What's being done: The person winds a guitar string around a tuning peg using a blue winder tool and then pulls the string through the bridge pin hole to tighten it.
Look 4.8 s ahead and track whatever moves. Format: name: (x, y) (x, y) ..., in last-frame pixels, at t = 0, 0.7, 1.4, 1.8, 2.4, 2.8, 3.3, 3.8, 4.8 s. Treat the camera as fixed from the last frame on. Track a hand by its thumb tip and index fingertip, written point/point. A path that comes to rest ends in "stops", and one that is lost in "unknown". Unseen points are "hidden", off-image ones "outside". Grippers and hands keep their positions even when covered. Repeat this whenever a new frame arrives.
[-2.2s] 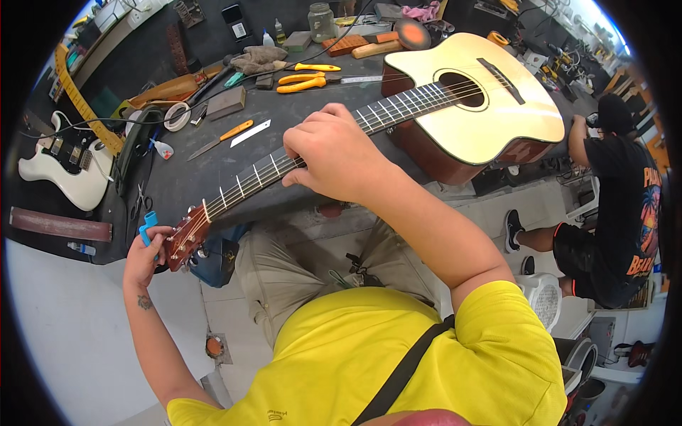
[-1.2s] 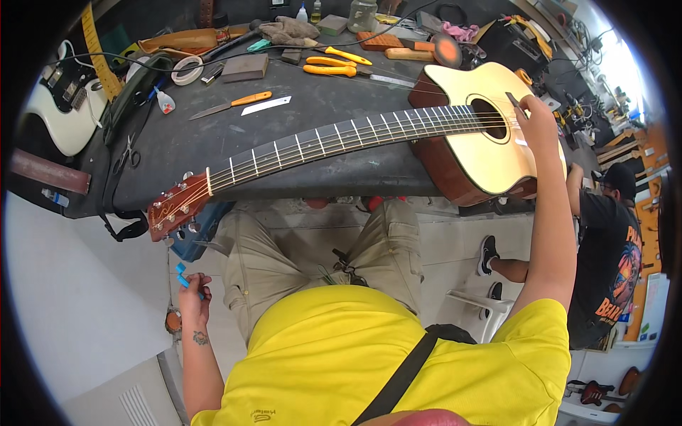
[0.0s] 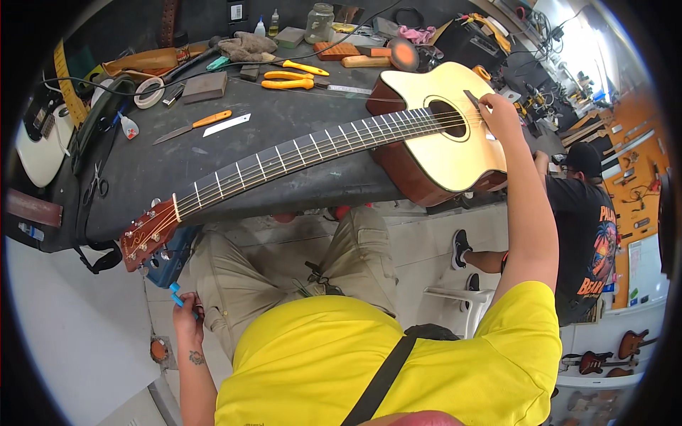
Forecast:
blue string winder: (178, 297) (181, 295) (122, 321) (87, 236) (97, 205) (106, 201) (109, 207) (115, 204) (122, 207)
thin steel guitar string: (453, 102) (348, 28) (154, 158) (144, 198) (143, 210) (147, 211) stops
left hand: (189, 296)/(191, 297) (194, 295)/(194, 295) (134, 310)/(139, 311) (109, 229)/(111, 246) (131, 214)/(115, 229) (132, 211)/(120, 223) (132, 214)/(122, 225) (132, 215)/(126, 215) (132, 220)/(125, 218)
right hand: (480, 106)/(481, 101) (356, 27)/(359, 23) (156, 156)/(161, 147) (152, 190)/(157, 184) (142, 195)/(143, 186) unknown

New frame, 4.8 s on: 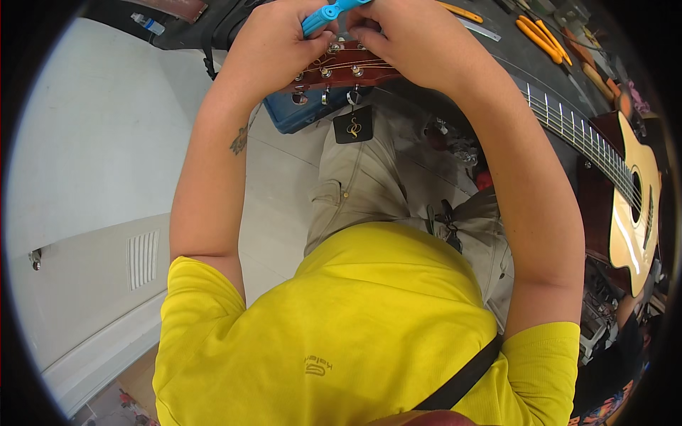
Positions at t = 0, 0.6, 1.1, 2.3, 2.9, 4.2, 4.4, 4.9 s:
acoustic guitar: (610, 162) (610, 162) (610, 162) (610, 162) (610, 162) (606, 158) (609, 163) (612, 175)
blue string winder: (324, 16) (326, 22) (273, 24) (302, 18) (301, 24) (261, 28) (263, 29) (235, 35)
thin steel guitar string: (350, 43) (348, 44) (329, 45) (337, 47) (341, 50) (376, 56) (382, 56) (379, 83)
left hand: (327, 37)/(320, 29) (325, 42)/(326, 33) (305, 44)/(281, 54) (328, 49)/(304, 58) (326, 54)/(297, 64) (300, 36)/(282, 58) (304, 39)/(282, 60) (234, 55)/(237, 50)
right hand: (369, 32)/(372, 27) (370, 33)/(369, 29) (346, 32)/(341, 32) (343, 46)/(343, 35) (345, 48)/(348, 41) (444, 86)/(421, 49) (455, 101)/(430, 51) (464, 130)/(429, 82)

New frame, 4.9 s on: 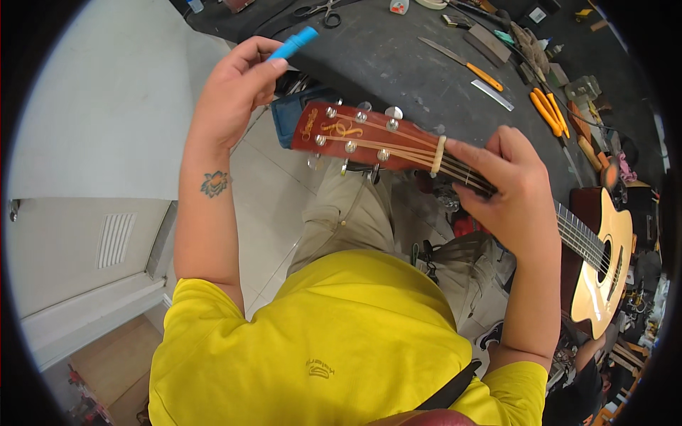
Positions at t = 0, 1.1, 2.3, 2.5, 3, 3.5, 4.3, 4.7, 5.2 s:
acoustic guitar: (584, 241) (560, 270) (560, 276) (563, 276) (561, 277) (566, 277) (563, 275) (562, 276) (585, 269)
blue string winder: (292, 46) (336, 194) (308, 194) (337, 193) (312, 191) (333, 190) (326, 192) (306, 191) (313, 193)
thin steel guitar string: (410, 135) (372, 256) (372, 267) (373, 269) (370, 267) (373, 267) (372, 264) (369, 264) (355, 260)
left hand: (286, 66)/(288, 61) (352, 189)/(361, 169) (314, 186)/(317, 175) (337, 186)/(336, 174) (324, 188)/(322, 173) (338, 182)/(332, 173) (326, 179)/(317, 171) (316, 183)/(315, 172) (323, 178)/(306, 167)
right hand: (470, 190)/(455, 147) (447, 291)/(418, 258) (447, 298)/(422, 262) (451, 310)/(425, 267) (451, 309)/(424, 265) (453, 312)/(427, 267) (452, 310)/(428, 262) (449, 310)/(426, 262) (419, 284)/(435, 278)

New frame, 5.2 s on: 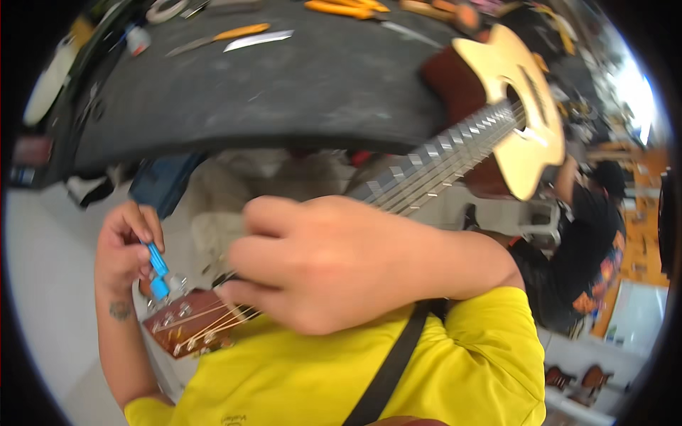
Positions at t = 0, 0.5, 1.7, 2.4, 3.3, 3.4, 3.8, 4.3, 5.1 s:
acoustic guitar: (474, 136) (494, 135) (478, 135) (427, 174) (416, 172) (413, 171) (409, 169) (408, 169) (412, 164)
blue string winder: (158, 268) (151, 267) (151, 270) (167, 240) (138, 249) (157, 237) (171, 228) (137, 250) (147, 242)
thin steel guitar string: (208, 306) (204, 297) (197, 303) (214, 281) (205, 276) (208, 275) (213, 267) (205, 273) (204, 275)
left hand: (151, 254)/(142, 251) (149, 254)/(136, 248) (143, 256)/(136, 239) (158, 233)/(151, 228) (136, 243)/(136, 227) (152, 228)/(154, 214) (164, 218)/(163, 207) (138, 237)/(136, 223) (146, 236)/(142, 219)
right hand: (269, 292)/(281, 276) (259, 294)/(279, 270) (268, 294)/(276, 275) (319, 266)/(237, 262) (316, 260)/(229, 252) (315, 258)/(229, 252) (309, 252)/(228, 249) stops

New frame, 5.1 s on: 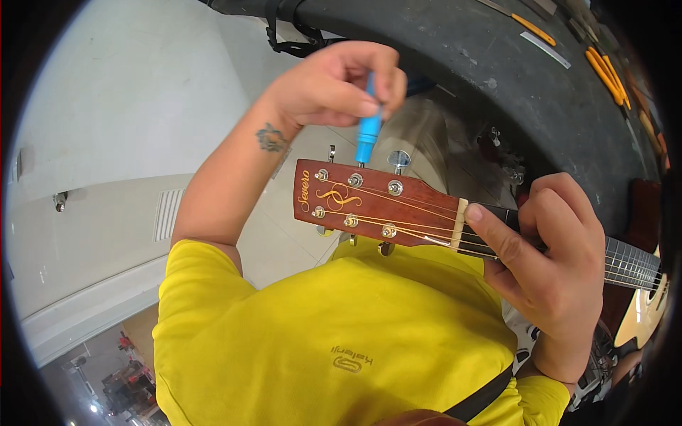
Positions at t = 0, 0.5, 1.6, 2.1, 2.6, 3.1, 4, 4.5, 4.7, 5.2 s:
blue string winder: (369, 126) (392, 134) (377, 122) (367, 127) (359, 116) (384, 118) (383, 121) (377, 109) (388, 117) (343, 107)
thin steel guitar string: (417, 202) (417, 201) (416, 199) (415, 197) (416, 196) (415, 189) (420, 186) (422, 186) (420, 186) (407, 180)
left hand: (375, 120)/(377, 103) (396, 124)/(393, 112) (382, 116)/(380, 104) (376, 118)/(372, 102) (367, 110)/(369, 96) (394, 107)/(393, 94) (393, 117)/(386, 105) (377, 98)/(383, 83) (397, 110)/(394, 99) (344, 95)/(346, 90)
right hand: (507, 261)/(478, 206) (506, 258)/(478, 206) (508, 260)/(479, 206) (508, 255)/(477, 200) (508, 255)/(476, 201) (508, 241)/(477, 196) (512, 243)/(522, 214) (516, 239)/(531, 223) (514, 238)/(529, 220) (518, 242)/(537, 213)

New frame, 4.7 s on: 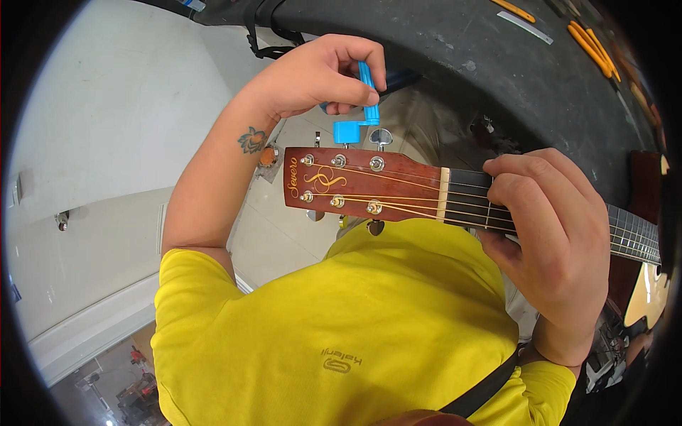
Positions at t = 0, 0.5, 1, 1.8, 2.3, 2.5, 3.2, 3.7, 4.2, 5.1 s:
acoustic guitar: (636, 237) (638, 237) (637, 230) (639, 224) (643, 203) (640, 173) (643, 168) (640, 163) stops
blue string winder: (365, 111) (320, 105) (329, 94) (335, 98) (270, 17) (217, 16) (419, 129) (449, 171) (454, 178) (467, 193)
thin steel guitar string: (402, 176) (392, 171) (370, 153) (361, 139) (423, 77) (426, 12) outside stops
left hand: (373, 103)/(370, 92) (319, 94)/(322, 88) (326, 74)/(329, 59) (348, 94)/(346, 75) (258, 3)/outside (200, 0)/outside (427, 115)/(419, 100) (459, 162)/(458, 154) (452, 157)/(458, 155) (468, 168)/(472, 167)
right hand: (503, 221)/(515, 201) (508, 225)/(523, 192) (492, 197)/(509, 192) (491, 189)/(505, 177) (503, 125)/(510, 118) (504, 71)/(512, 61) (511, 34)/(519, 15) (530, 77)/(561, 53) unknown

